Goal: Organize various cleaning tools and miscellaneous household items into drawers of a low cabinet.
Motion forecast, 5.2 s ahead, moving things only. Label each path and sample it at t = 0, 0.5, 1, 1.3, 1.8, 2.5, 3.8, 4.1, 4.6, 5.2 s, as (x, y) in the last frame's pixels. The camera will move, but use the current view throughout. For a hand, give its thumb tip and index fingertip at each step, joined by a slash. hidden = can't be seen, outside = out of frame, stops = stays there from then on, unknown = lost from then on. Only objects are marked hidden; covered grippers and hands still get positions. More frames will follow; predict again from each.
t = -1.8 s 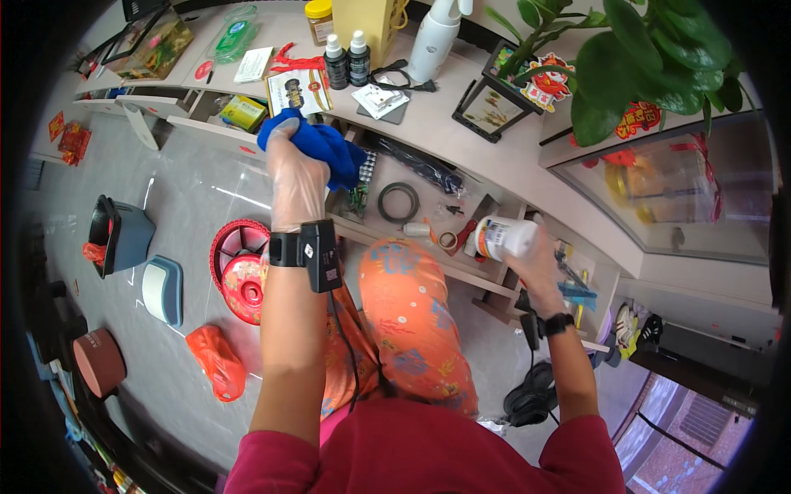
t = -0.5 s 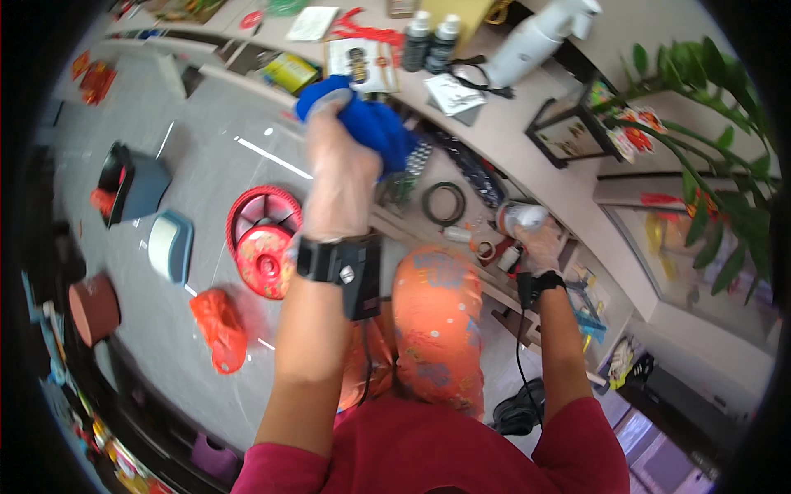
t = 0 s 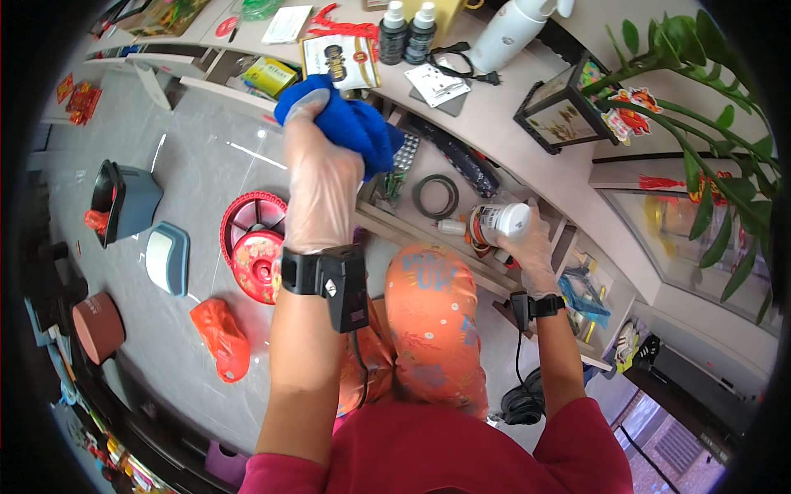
blue cleaning cloth: (349, 121) (344, 118) (326, 121) (329, 118) (336, 116) (324, 118) (338, 133) (355, 136) (345, 129) (321, 118)
white plastic jar: (501, 224) (464, 178) (436, 162) stops
white cards and black cable: (442, 79) (442, 79) (442, 79) (442, 79) (432, 76) (452, 123) (581, 291) (570, 281) stops
left hand: (322, 96)/(324, 85) (324, 94)/(323, 83) (307, 97)/(308, 89) (309, 95)/(311, 90) (315, 95)/(311, 85) (295, 92)/(300, 84) (306, 98)/(314, 95) (315, 97)/(326, 93) (319, 102)/(323, 91) (305, 98)/(298, 91)
right hand: (497, 237)/(529, 205) (460, 186)/(487, 172) (427, 175)/(469, 142) (427, 181)/(450, 133) (427, 97)/(459, 54) (463, 153)/(474, 112) (578, 298)/(581, 303) (586, 299)/(588, 296) (577, 275)/(577, 270) (419, 37)/(440, 3)

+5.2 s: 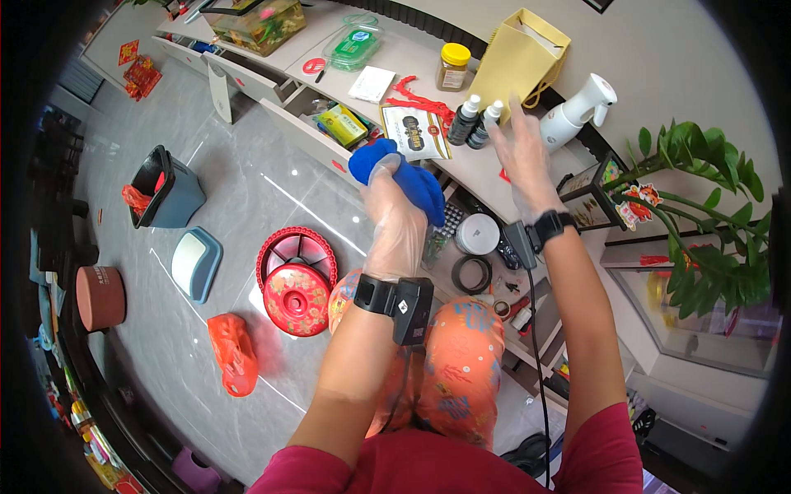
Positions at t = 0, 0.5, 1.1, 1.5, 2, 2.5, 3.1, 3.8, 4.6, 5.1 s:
blue cleaning cloth: (408, 179) (404, 171) (407, 172) (394, 173) (424, 185) stops
small dark spray bottle: (483, 127) (480, 138) (477, 140) (520, 219) (544, 316) (528, 292) (542, 286) (540, 277) (538, 266) (545, 267)
small dark spray bottle: (463, 122) (463, 122) (458, 123) (515, 181) (565, 307) (550, 275) (518, 244) stops
left hand: (399, 158)/(392, 150) (398, 156)/(394, 150) (397, 155)/(391, 146) (386, 152)/(382, 140) (417, 161)/(416, 151) (420, 160)/(417, 156) (416, 156)/(413, 150) (413, 158)/(414, 153) (416, 160)/(412, 158) (422, 161)/(418, 157)
right hand: (493, 129)/(512, 102) (483, 113)/(500, 113) (473, 111)/(481, 95) (556, 190)/(564, 187) (574, 306)/(580, 305) (555, 287)/(560, 286) (551, 278)/(563, 275) (541, 271)/(547, 266) (526, 276)/(538, 270) (530, 268)/(552, 260)

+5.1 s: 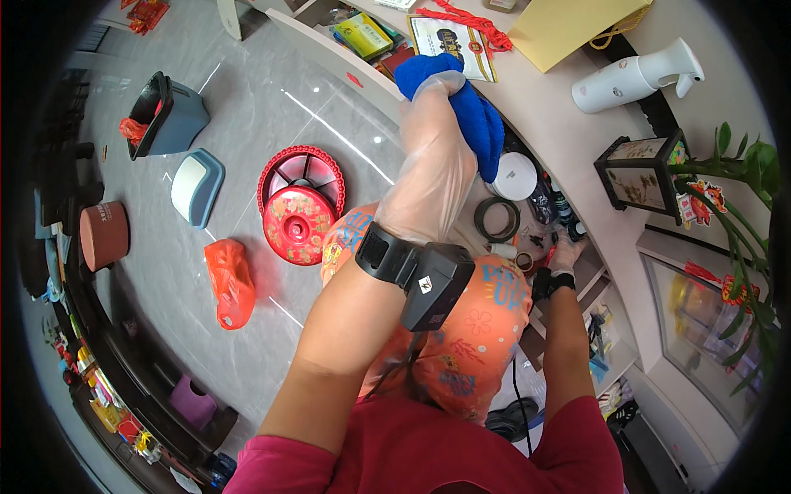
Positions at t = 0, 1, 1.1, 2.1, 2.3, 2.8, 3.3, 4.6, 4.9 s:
blue cleaning cloth: (466, 109) (488, 121) (487, 120) (469, 115) (468, 108) (399, 86) (395, 75) (497, 467) (497, 467)
small dark spray bottle: (575, 228) (578, 240) (579, 239) (565, 216) (563, 214) hidden hidden hidden hidden
white and gold packet: (452, 46) (452, 46) (452, 46) (452, 46) (452, 46) (452, 46) (457, 46) (560, 311) (531, 276)
left hand: (460, 80)/(455, 74) (472, 81)/(468, 80) (474, 81)/(469, 80) (470, 77)/(464, 79) (466, 79)/(461, 76) (413, 76)/(406, 71) (410, 71)/(395, 74) (497, 297)/(514, 231) (453, 285)/(502, 210)
right hand: (559, 225)/(583, 222) (565, 240)/(574, 235) (566, 240)/(576, 234) (553, 232)/(567, 232) (553, 228)/(567, 232) (529, 157)/(543, 133) (478, 81)/(476, 43) (579, 317)/(622, 302) (564, 277)/(601, 265)

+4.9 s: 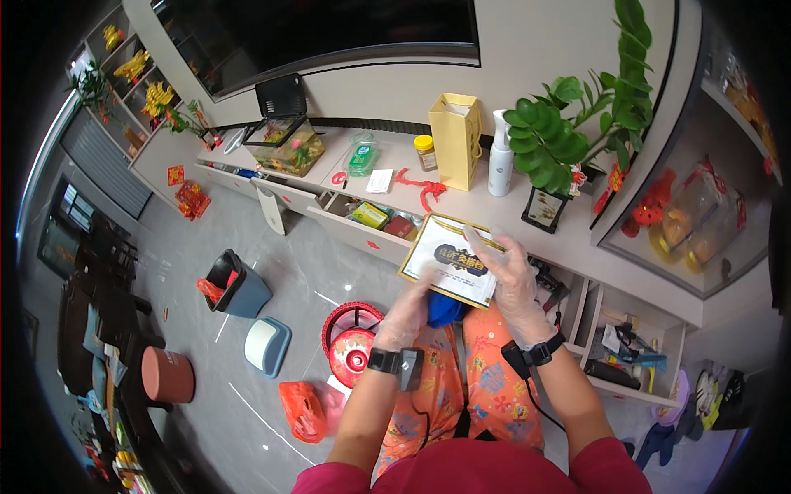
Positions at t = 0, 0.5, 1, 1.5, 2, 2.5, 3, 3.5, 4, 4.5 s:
blue cleaning cloth: (445, 309) (445, 309) (445, 309) (435, 261) (434, 283) (400, 318) (388, 325) (390, 325) (399, 319) (401, 316)
white and gold packet: (454, 259) (439, 240) (438, 239) (411, 258) (434, 265) (322, 339) (352, 434) outside (345, 465) (329, 438)
left hand: (416, 268)/(443, 253) (432, 252)/(437, 244) (430, 254)/(440, 245) (414, 249)/(440, 242) (416, 258)/(437, 253) (307, 355)/(316, 341) (337, 448)/(341, 445) outside (340, 476)/(344, 475) (331, 453)/(333, 452)
right hand: (491, 265)/(483, 237) (490, 266)/(485, 266) (482, 263)/(469, 272) (462, 283)/(460, 258) (437, 300)/(447, 286) (467, 270)/(480, 291) (460, 267)/(471, 285) (460, 266)/(472, 286) (468, 264)/(479, 287) (467, 274)/(475, 289)

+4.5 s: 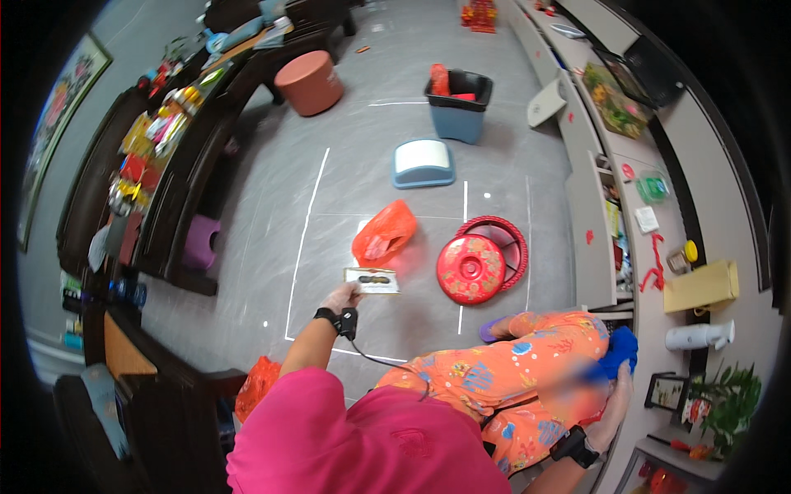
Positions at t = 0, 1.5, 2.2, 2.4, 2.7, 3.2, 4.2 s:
blue cleaning cloth: (617, 352) (636, 280) (630, 271) (637, 284) (631, 301) (631, 309) (629, 292)
white and gold packet: (371, 280) (391, 291) stops
red plastic string: (654, 268) (650, 267) (600, 406) (570, 477) outside outside (606, 443)
left hand: (356, 291)/(358, 292) (645, 285)/(638, 281) (639, 270)/(638, 272) (643, 271)/(642, 279) (639, 281)/(636, 287) (641, 291)/(638, 294) (637, 285)/(636, 286)
right hand: (625, 361)/(614, 373) (650, 282)/(660, 274) (608, 419)/(600, 418) (570, 490)/(563, 488) outside outside (619, 457)/(614, 451)

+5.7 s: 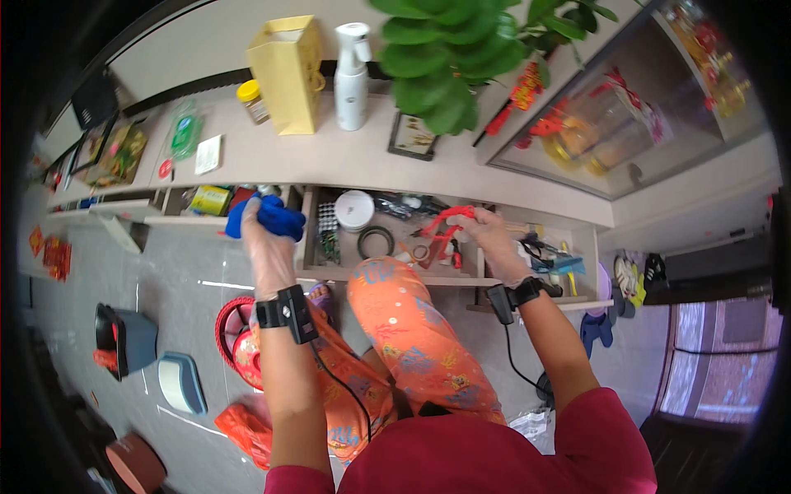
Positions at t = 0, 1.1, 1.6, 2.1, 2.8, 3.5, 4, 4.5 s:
blue cleaning cloth: (271, 219) (296, 214) (289, 219) (292, 215) (288, 219) (284, 218) (287, 215) (298, 212)
narrow cabinet drawer: (552, 266) (540, 254) (545, 250) (545, 250) (542, 247) (546, 246) (548, 246) (543, 238)
left hand: (256, 197)/(258, 199) (283, 194)/(284, 196) (279, 198)/(279, 203) (282, 196)/(283, 199) (278, 196)/(279, 199) (274, 198)/(276, 198) (274, 196)/(277, 196) (286, 192)/(290, 195)
right hand: (460, 223)/(457, 218) (535, 275)/(527, 290) (512, 280)/(500, 296) (474, 261)/(459, 274) (521, 277)/(524, 278) (497, 285)/(496, 267) (536, 269)/(545, 268) (531, 249)/(526, 258)

